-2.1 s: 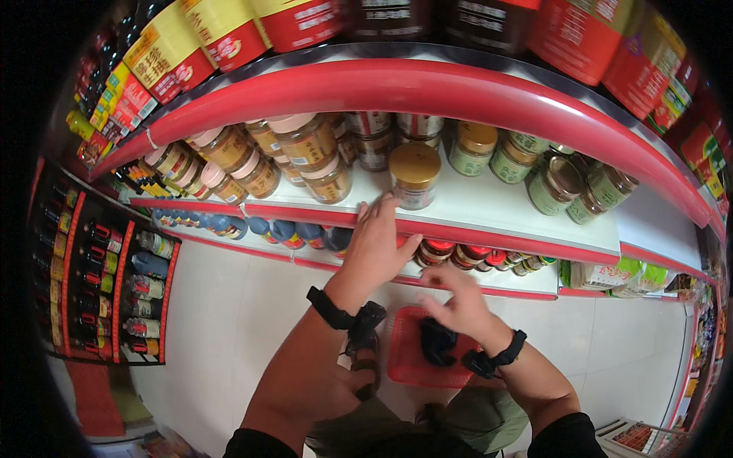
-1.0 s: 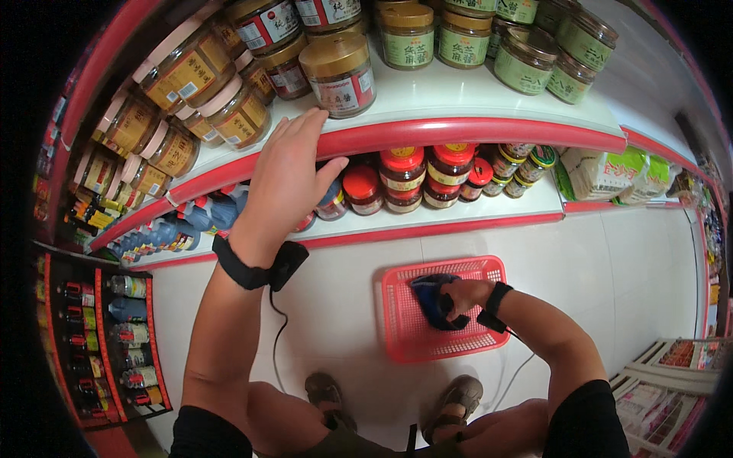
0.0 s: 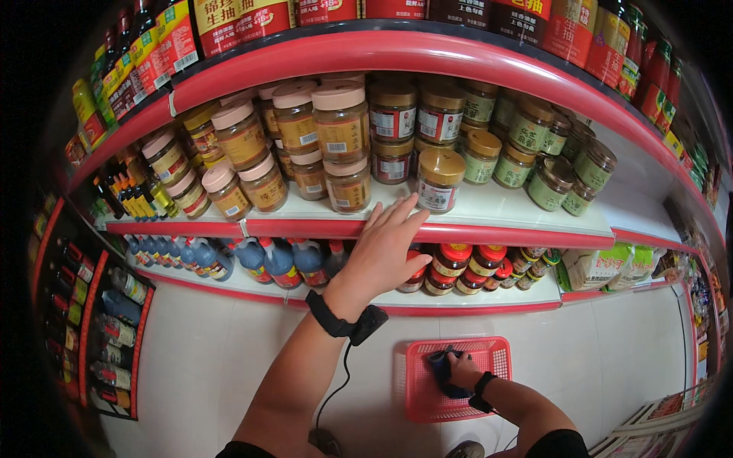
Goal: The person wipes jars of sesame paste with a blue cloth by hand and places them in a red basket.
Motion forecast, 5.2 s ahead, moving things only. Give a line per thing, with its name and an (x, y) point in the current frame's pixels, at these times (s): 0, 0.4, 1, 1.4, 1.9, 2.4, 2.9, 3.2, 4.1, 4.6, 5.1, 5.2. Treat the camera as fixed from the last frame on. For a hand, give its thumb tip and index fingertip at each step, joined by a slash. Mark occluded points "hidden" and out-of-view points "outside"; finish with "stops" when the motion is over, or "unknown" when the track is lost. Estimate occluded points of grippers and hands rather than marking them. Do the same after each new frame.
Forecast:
tall pink-lidded sesame paste jar: (341, 121) (341, 121) (347, 122) (341, 123) (359, 122) (356, 123) (364, 119) (361, 124) (352, 125) stops
short pink-lidded sesame paste jar: (348, 185) (348, 185) (353, 182) (354, 181) (360, 181) (363, 182) (366, 181) (367, 183) (357, 185) (352, 184) stops
left hand: (425, 258)/(423, 212) (399, 219)/(379, 191) (357, 190)/(320, 165) (367, 190)/(330, 162) (372, 190)/(338, 166) (379, 193)/(338, 168) (383, 201)/(338, 164) (384, 201)/(343, 166) (374, 195)/(336, 165) (370, 190)/(332, 164) (333, 182)/(291, 156) (332, 182)/(291, 156)
right hand: (448, 377)/(451, 357) (453, 371)/(451, 351) (439, 391)/(439, 367) (343, 154)/(390, 113) (353, 139)/(388, 105) (356, 145)/(382, 117) (355, 145)/(385, 120) (355, 146)/(377, 122) (344, 159)/(373, 124) (344, 163)/(371, 134) (344, 186)/(364, 162) (344, 187)/(365, 162)

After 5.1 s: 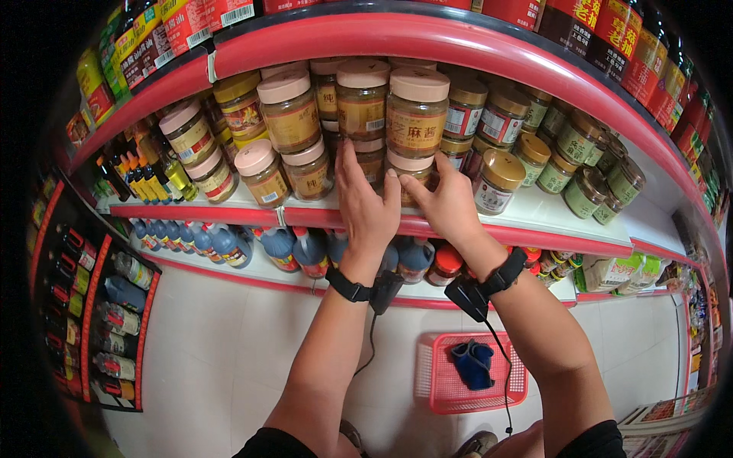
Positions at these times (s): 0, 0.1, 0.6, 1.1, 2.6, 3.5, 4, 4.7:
tall pink-lidded sesame paste jar: (416, 113) (416, 113) (416, 114) (418, 113) (407, 114) (407, 114) (407, 112) (401, 113)
short pink-lidded sesame paste jar: (410, 176) (409, 176) (410, 178) (410, 178) (409, 174) (404, 177) (424, 183) (424, 183)
left hand: (390, 173)/(346, 140) (390, 172)/(345, 141) (386, 171)/(345, 143) (378, 168)/(343, 133) (409, 190)/(369, 157) (409, 194)/(373, 163) (431, 145)/(374, 92) (423, 152)/(372, 107)
right hand: (403, 178)/(423, 155) (403, 179)/(423, 155) (406, 190)/(426, 159) (408, 188)/(429, 158) (471, 390)/(457, 368) (481, 358)/(477, 345) (474, 375)/(466, 358) (447, 240)/(462, 184)

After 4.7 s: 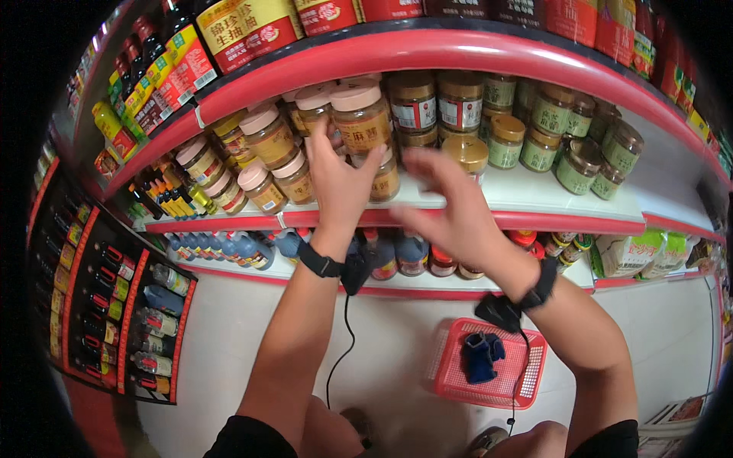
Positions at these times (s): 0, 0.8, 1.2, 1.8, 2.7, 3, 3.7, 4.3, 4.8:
tall pink-lidded sesame paste jar: (362, 119) (368, 113) (369, 116) (372, 118) (372, 126) (379, 147) (410, 318) (412, 320) (404, 319)
short pink-lidded sesame paste jar: (383, 177) (368, 168) (373, 173) (374, 173) (373, 181) (345, 207) (376, 319) (387, 320) (378, 317)
left hand: (382, 150)/(332, 120) (396, 171)/(353, 146) (396, 171)/(358, 144) (404, 177)/(357, 141) (401, 184)/(361, 148) (379, 236)/(341, 184) (384, 334)/(374, 305) (392, 334)/(386, 307) (363, 304)/(352, 277)
right hand: (399, 227)/(411, 173) (352, 137)/(388, 93) (351, 139)/(382, 97) (350, 135)/(386, 85) (352, 147)/(378, 77) (360, 180)/(397, 93) (405, 331)/(416, 302) (406, 329)/(417, 307) (390, 300)/(399, 271)

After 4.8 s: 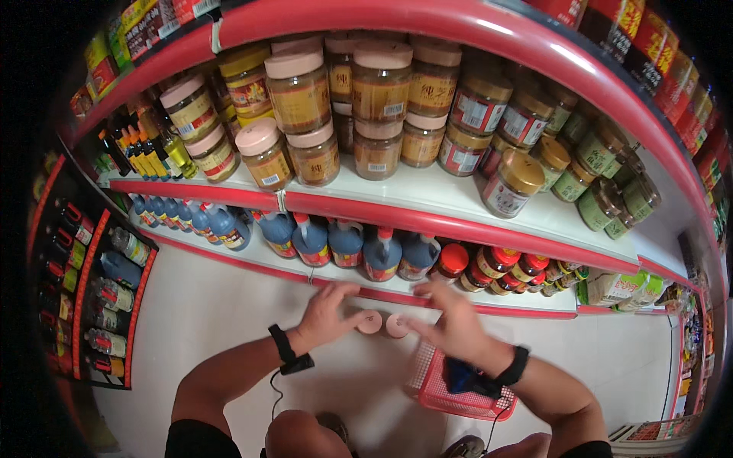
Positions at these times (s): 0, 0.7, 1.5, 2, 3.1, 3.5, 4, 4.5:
tall pink-lidded sesame paste jar: (433, 80) (433, 80) (433, 80) (433, 80) (434, 97) (438, 92) (470, 233) (431, 311)
tall pink-lidded sesame paste jar: (380, 84) (387, 82) (384, 102) (376, 109) (386, 92) (384, 90) (385, 93) (405, 155)
left hand: (362, 310)/(353, 278) (402, 100)/(376, 59) (400, 105)/(375, 67) (400, 109)/(372, 78) (410, 97)/(391, 71) (402, 102)/(391, 72) (401, 100)/(397, 73) (408, 211)/(403, 120)
right hand: (406, 314)/(420, 282) (461, 180)/(469, 137) (527, 266)/(525, 233) (503, 212)/(507, 160) (415, 76)/(420, 74) (420, 85)/(423, 68) (438, 268)/(465, 198) (417, 327)/(437, 281)

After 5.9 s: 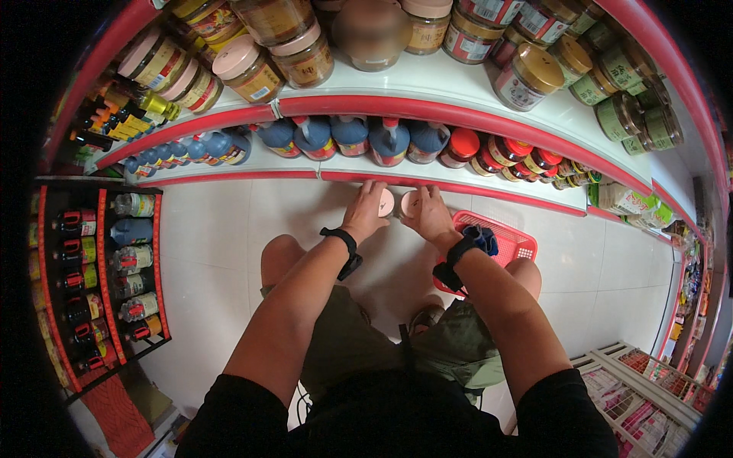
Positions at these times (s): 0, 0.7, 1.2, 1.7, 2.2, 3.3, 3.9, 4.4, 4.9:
short pink-lidded sesame paste jar: (372, 34) hidden hidden (378, 39) (377, 43) (367, 235) (379, 238) stops
short pink-lidded sesame paste jar: (425, 25) hidden hidden (430, 34) (434, 39) (418, 247) (425, 252) (413, 248) (415, 245)
left hand: (387, 219)/(386, 182) (407, 57)/(394, 10) (408, 37)/(401, 7) (387, 28)/(381, 11) (395, 51)/(382, 14) (364, 255)/(368, 217) (382, 244)/(379, 236) stops
right hand: (405, 221)/(420, 188) (419, 47)/(422, 6) (422, 32)/outside (419, 34)/(423, 7) (442, 66)/(451, 21) (423, 265)/(434, 224) (410, 256)/(421, 246) (406, 263)/(418, 248) (407, 263)/(418, 246)

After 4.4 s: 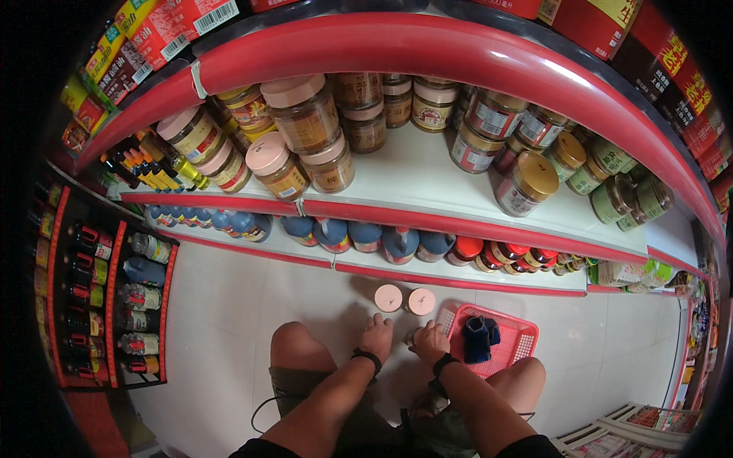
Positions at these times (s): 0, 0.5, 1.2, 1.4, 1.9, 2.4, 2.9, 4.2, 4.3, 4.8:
tall pink-lidded sesame paste jar: (420, 302) (420, 302) (420, 302) (420, 302) (416, 301) (438, 317) (431, 310) (416, 185) (413, 169) (400, 147)
left hand: (385, 333)/(384, 327) (385, 332)/(386, 327) (388, 331)/(389, 319) (393, 335)/(395, 324) (396, 389)/(390, 361) (412, 365)/(399, 305) (439, 339)/(420, 270) (433, 215)/(403, 167) (432, 198)/(399, 153) (419, 169)/(385, 132)
right hand: (410, 351)/(422, 337) (411, 350)/(422, 335) (411, 354)/(423, 331) (424, 358)/(434, 344) (416, 314)/(417, 281) (458, 307)/(457, 288) (445, 301)/(457, 260) (451, 240)/(478, 207) (464, 248)/(480, 230) (430, 337)/(438, 316)

